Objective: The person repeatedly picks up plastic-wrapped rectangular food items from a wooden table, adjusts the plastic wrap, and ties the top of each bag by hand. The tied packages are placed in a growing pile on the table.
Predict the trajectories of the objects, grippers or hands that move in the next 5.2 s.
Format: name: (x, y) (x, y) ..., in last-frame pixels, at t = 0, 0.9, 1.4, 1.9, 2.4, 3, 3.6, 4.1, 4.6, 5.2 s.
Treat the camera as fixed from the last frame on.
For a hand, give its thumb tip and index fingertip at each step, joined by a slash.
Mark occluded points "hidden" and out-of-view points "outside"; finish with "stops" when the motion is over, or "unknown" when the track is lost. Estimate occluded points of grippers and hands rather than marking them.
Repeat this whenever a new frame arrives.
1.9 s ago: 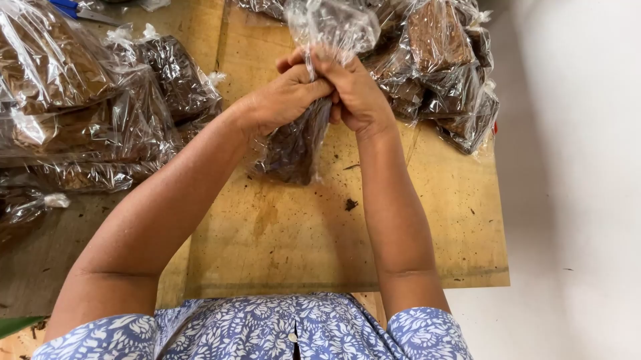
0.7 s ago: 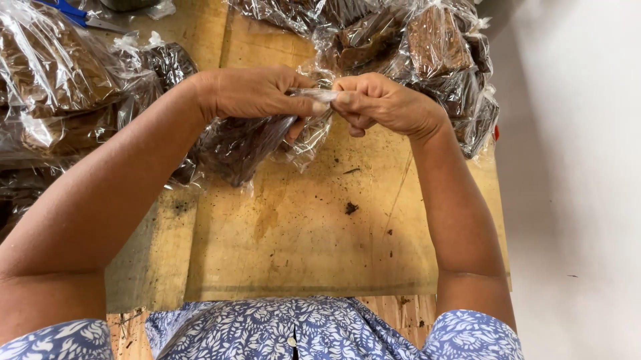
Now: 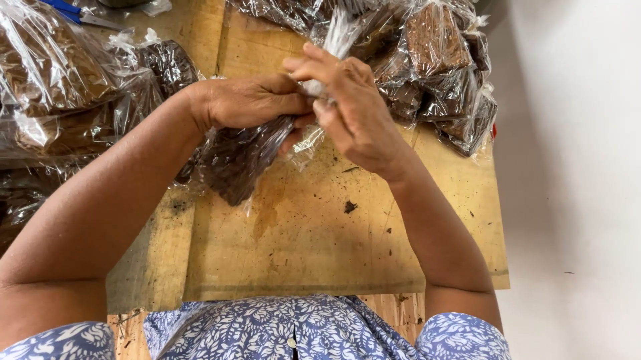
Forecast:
dark brown slab in clear plastic bag: (243, 155) (240, 156) (235, 161) (236, 159) (235, 149) (455, 45) (340, 110) (337, 90) (314, 52) (310, 69)
left hand: (313, 102)/(302, 132) (304, 83)/(285, 120) (313, 95)/(280, 120) (303, 80)/(280, 113) (309, 102)/(326, 116) (370, 60)/(373, 54) (337, 60)/(338, 56) (343, 15)/(341, 13) outside (320, 11)/(309, 0)
right hand: (319, 109)/(296, 79) (344, 80)/(316, 86) (317, 100)/(309, 98) (341, 98)/(334, 85) (328, 108)/(321, 105) (328, 115)/(324, 135) (341, 52)/(341, 52) (373, 18)/(381, 12) (313, 15)/(321, 6) (331, 24)/(331, 23)

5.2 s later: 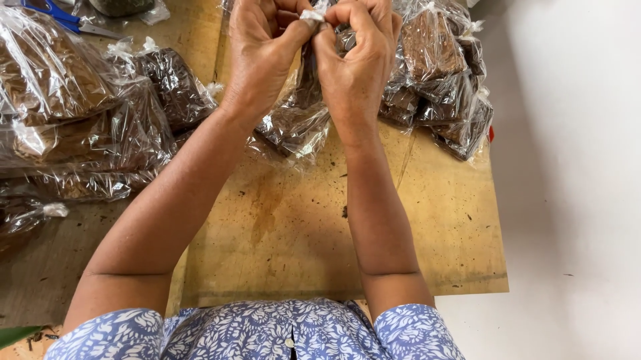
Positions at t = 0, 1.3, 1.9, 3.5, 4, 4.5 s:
dark brown slab in clear plastic bag: (306, 75) (284, 110) (300, 121) hidden hidden hidden
left hand: (314, 19)/(304, 8) (316, 29)/(315, 14) (331, 58)/(332, 32) unknown
right hand: (326, 31)/(326, 30) (322, 31)/(320, 29) (345, 33)/(343, 33) (330, 92)/(336, 69) (333, 91)/(343, 70) (347, 90)/(348, 74)

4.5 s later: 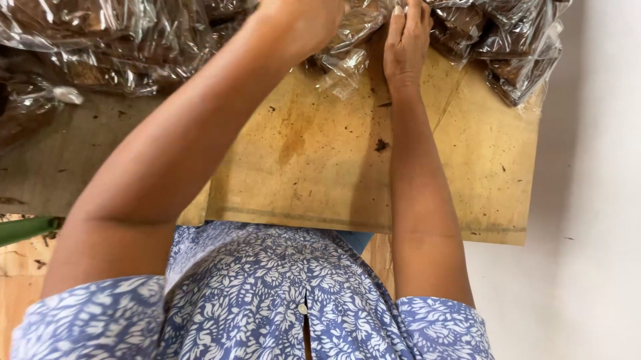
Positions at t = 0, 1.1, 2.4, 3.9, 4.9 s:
dark brown slab in clear plastic bag: (353, 27) (361, 68) (349, 122) (341, 72) (331, 71)
left hand: (320, 28)/(310, 14) (360, 36)/(364, 35) (336, 149)/(348, 132) (323, 63)/(332, 49) (329, 41)/(334, 50)
right hand: (402, 11)/outside (375, 43)/(387, 43) (398, 95)/(418, 62) (375, 46)/(371, 38) (445, 6)/outside

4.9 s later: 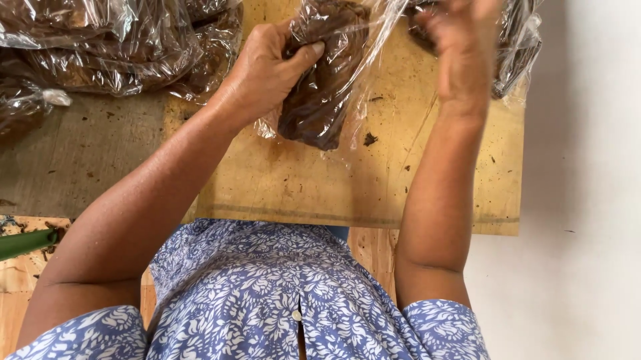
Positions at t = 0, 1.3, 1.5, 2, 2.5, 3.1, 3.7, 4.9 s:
dark brown slab in clear plastic bag: (322, 75) (319, 90) (310, 94) (312, 85) (317, 38) (306, 59) (315, 63) (314, 64)
left hand: (319, 45)/(325, 55) (332, 85)/(334, 66) (330, 86)/(329, 74) (325, 74)/(321, 64) (331, 1)/outside outside outside outside/(350, 9)
right hand: (427, 11)/outside outside unknown

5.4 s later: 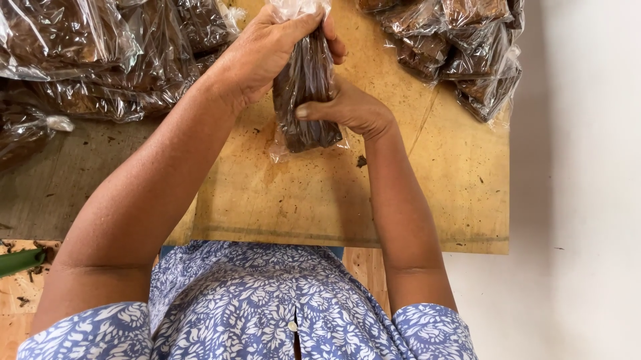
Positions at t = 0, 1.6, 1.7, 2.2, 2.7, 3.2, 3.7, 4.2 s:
dark brown slab in clear plastic bag: (306, 92) (295, 132) (292, 133) (276, 138) (270, 145) (264, 131) (260, 139) (287, 101)
left hand: (323, 8)/(329, 35) (340, 76)/(342, 98) (333, 68)/(343, 88) (341, 112)/(340, 125) (350, 111)/(316, 133) (335, 76)/(302, 99) (330, 98)/(303, 132) (345, 52)/(330, 68)

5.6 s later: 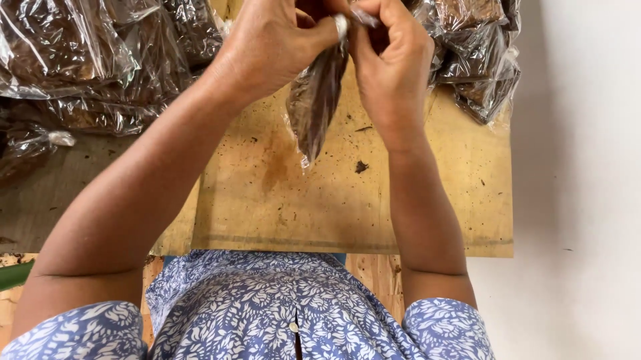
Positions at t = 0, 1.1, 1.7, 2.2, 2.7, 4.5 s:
dark brown slab in clear plastic bag: (317, 98) (329, 72) (316, 53) (319, 60) (323, 69) hidden
left hand: (341, 21)/(350, 15) outside/(290, 6) (285, 74)/(275, 73) unknown

